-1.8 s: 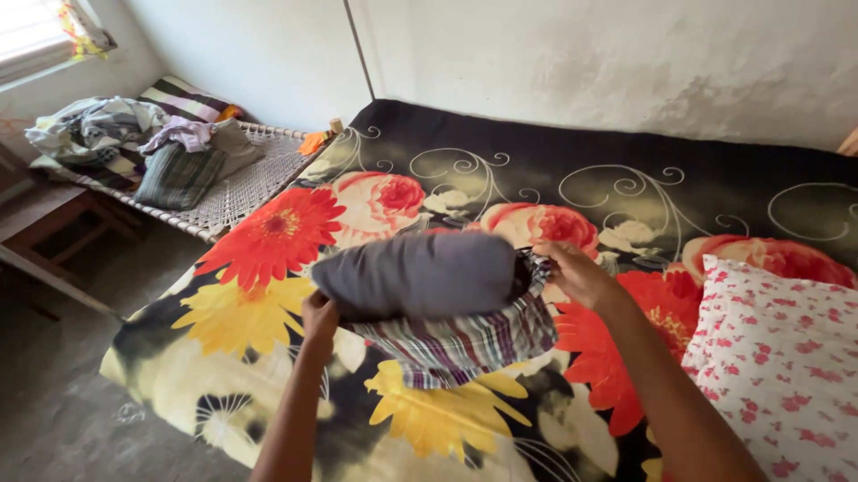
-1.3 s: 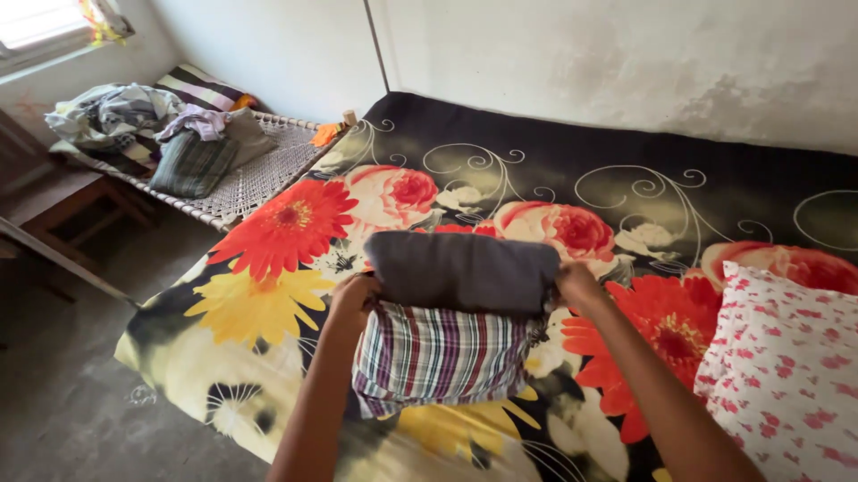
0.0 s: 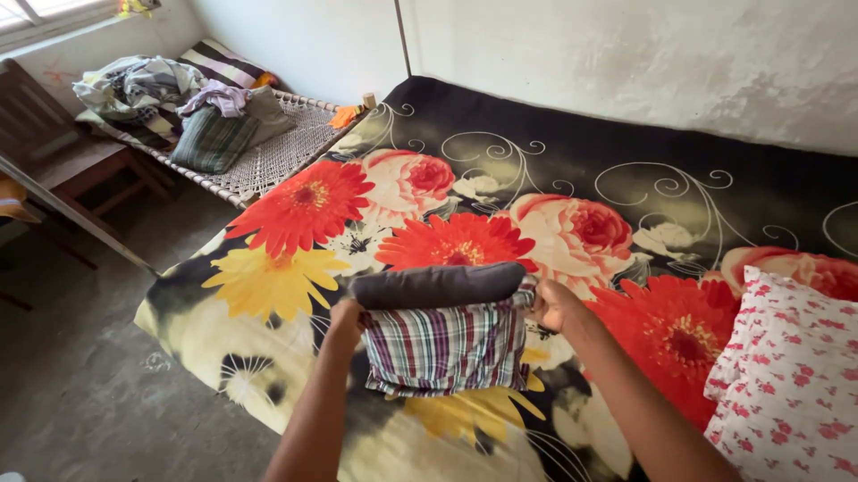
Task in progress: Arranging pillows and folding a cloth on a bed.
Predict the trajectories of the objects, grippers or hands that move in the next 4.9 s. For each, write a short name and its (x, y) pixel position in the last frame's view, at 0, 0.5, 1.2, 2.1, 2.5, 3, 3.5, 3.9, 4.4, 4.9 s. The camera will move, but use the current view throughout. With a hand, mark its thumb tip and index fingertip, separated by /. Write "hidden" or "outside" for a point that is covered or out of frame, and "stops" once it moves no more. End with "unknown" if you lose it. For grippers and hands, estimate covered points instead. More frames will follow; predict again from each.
plaid pillowcase: (445, 348) (444, 316) (451, 316) (451, 331) (452, 343) (451, 343) (458, 345) (470, 354) (478, 362) (474, 373)
dark grey pillow: (437, 288) (441, 256) hidden hidden hidden hidden hidden hidden hidden hidden
left hand: (360, 305)/(361, 301) (351, 255)/(344, 256) (342, 271)/(334, 266) (365, 386)/(372, 381) (379, 409)/(385, 405) (409, 356)/(413, 343) (434, 306)/(437, 291) (439, 289)/(442, 276) (456, 282)/(451, 290) (448, 307)/(445, 313)
right hand: (533, 290)/(525, 282) (529, 240)/(529, 246) (550, 252)/(550, 252) (545, 345)/(537, 345) (534, 388)/(531, 393) (496, 342)/(497, 344) (500, 306)/(494, 299) (503, 299)/(497, 290) (480, 289)/(489, 283) (483, 297)/(489, 303)

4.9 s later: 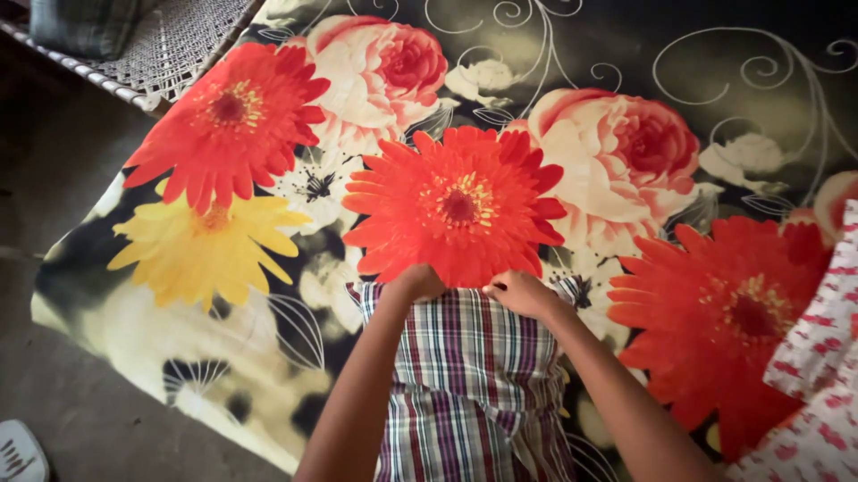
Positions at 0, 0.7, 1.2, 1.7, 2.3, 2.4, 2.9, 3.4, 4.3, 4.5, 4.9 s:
plaid pillowcase: (472, 386) (455, 402) (442, 436) outside outside outside (434, 330) (431, 315) (407, 331) (419, 334) (427, 321)
dark grey pillow: hidden hidden hidden hidden hidden hidden (481, 436) (475, 426) (457, 445) (455, 451) (465, 441)
left hand: (437, 284)/(433, 289) (416, 299)/(412, 296) (384, 334)/(382, 332) (347, 408)/(346, 407) (317, 413)/(315, 412) (318, 379)/(317, 375) (370, 293)/(361, 278) (426, 395)/(418, 368) (441, 421)/(448, 406) (438, 422)/(443, 412) (426, 432)/(427, 414)
right hand: (485, 291)/(493, 294) (485, 307)/(505, 302) (495, 341)/(504, 336) (525, 410)/(531, 410) (570, 387)/(565, 389) (555, 351)/(556, 353) (485, 281)/(487, 258) (497, 401)/(487, 369) (477, 443)/(476, 428) (468, 442)/(478, 426) (494, 428)/(500, 376)

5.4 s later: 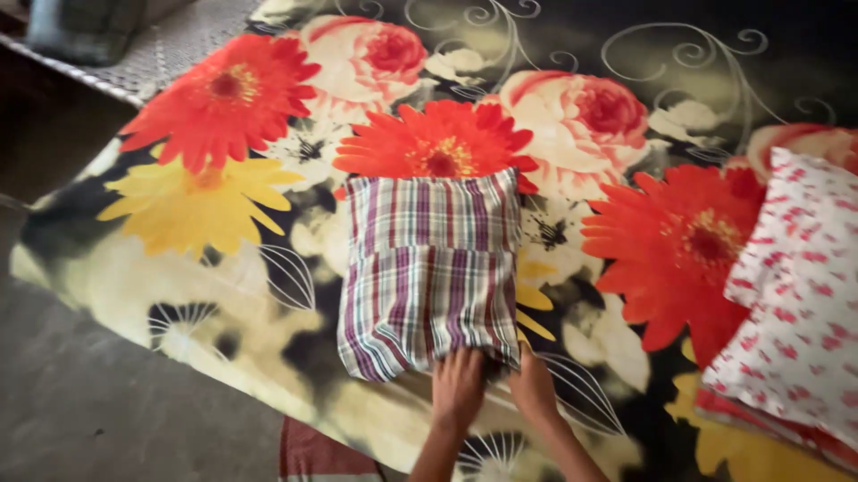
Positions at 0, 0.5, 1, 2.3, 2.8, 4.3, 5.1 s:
plaid pillowcase: (429, 272) (420, 265) (428, 260) (465, 266) (480, 211) (454, 269) (447, 265)
dark grey pillow: (481, 367) (461, 340) (455, 347) (505, 160) (496, 188) hidden hidden
left hand: (484, 373)/(480, 356) (464, 344)/(451, 322) (384, 357)/(326, 327) (309, 103)/(321, 110) (325, 173)/(338, 190) (451, 222)/(453, 210) (468, 203)/(458, 174)
right hand: (516, 368)/(518, 342) (504, 374)/(513, 352) (489, 370)/(504, 363) (641, 126)/(628, 126) (639, 154)/(626, 165) (499, 311)/(505, 315) (497, 328)/(493, 347)

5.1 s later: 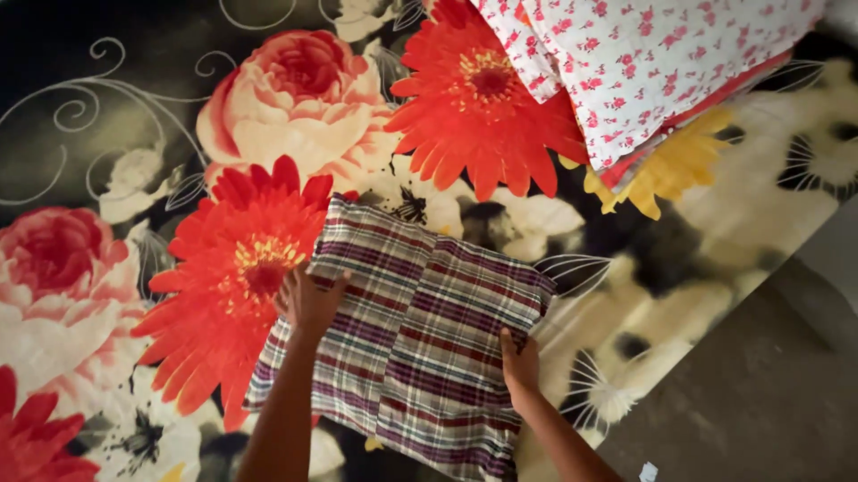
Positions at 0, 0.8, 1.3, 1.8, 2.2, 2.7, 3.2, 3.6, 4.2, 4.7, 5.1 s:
plaid pillowcase: (405, 341) (445, 339) (593, 130) (672, 33) (676, 18) (650, 44) (614, 69) (530, 159) (340, 346) outside outside
left hand: (348, 274)/(303, 262) (369, 318)/(308, 320) (522, 123)/(473, 142) (642, 16)/(548, 5) (690, 14)/outside (631, 14)/(554, 44) (558, 63)/(514, 86) (457, 176)/(425, 198) outside outside outside
right hand: (503, 329)/(514, 340) (528, 287)/(523, 293) (725, 9)/(695, 23) outside outside outside outside (603, 56)/(561, 62) (327, 227)/(344, 215) outside/(28, 390) (73, 380)/(66, 323)

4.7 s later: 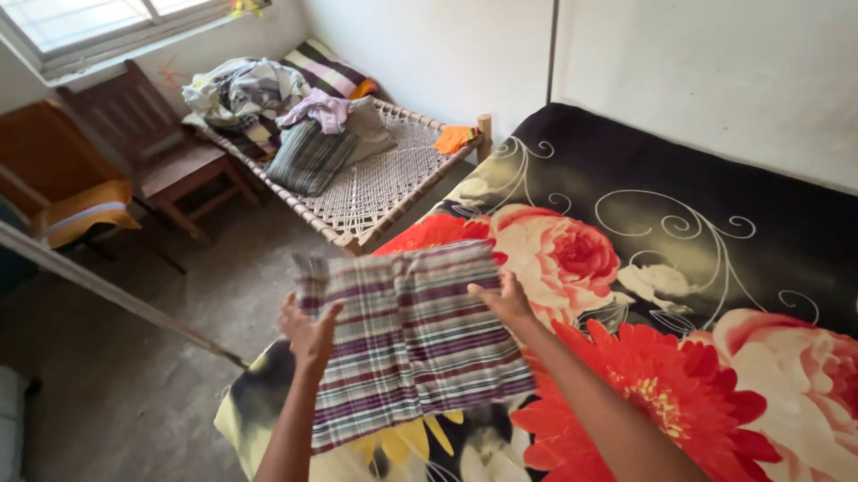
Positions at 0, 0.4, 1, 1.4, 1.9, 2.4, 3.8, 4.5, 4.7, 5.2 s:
left hand: (339, 305)/(287, 298) (443, 299)/(400, 275) outside/(774, 440) outside outside outside outside outside outside outside
right hand: (469, 290)/(497, 274) (526, 301)/(546, 284) outside outside outside outside outside outside outside outside

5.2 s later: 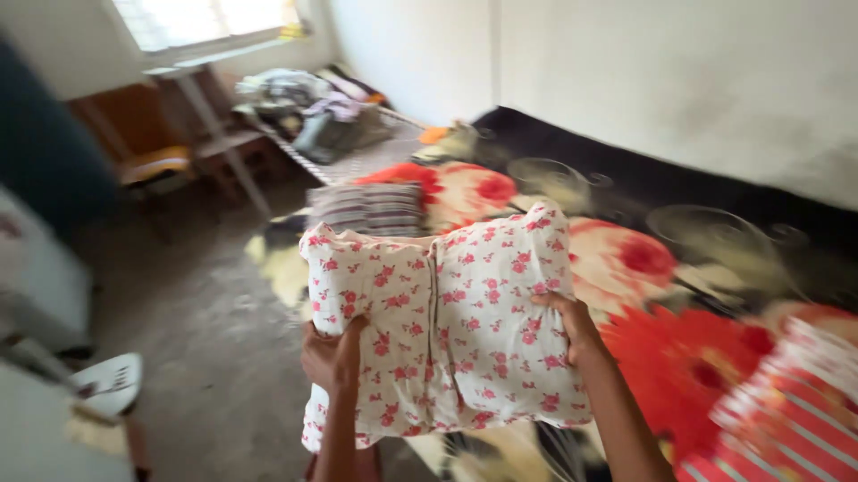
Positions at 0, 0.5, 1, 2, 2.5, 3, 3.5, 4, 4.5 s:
white pillow with pink flowers: (445, 328) (293, 289) (191, 243) (123, 131) (156, 81) (241, 80) (314, 67) (386, 60) (455, 66)
left hand: (366, 320)/(333, 327) (211, 310)/(175, 333) (113, 261)/(75, 287) (59, 127)/(35, 140) (112, 74)/(94, 81) (221, 70)/(207, 72) (305, 64)/(301, 66) (382, 61)/(378, 59) (445, 63)/(443, 63)
right hand: (538, 301)/(533, 298) (372, 241)/(375, 236) (253, 193)/(265, 192) (168, 105)/(179, 107) (194, 67)/(206, 71) (282, 82)/(291, 88) (341, 78)/(356, 86) (410, 70)/(422, 77) (477, 76)/(486, 84)

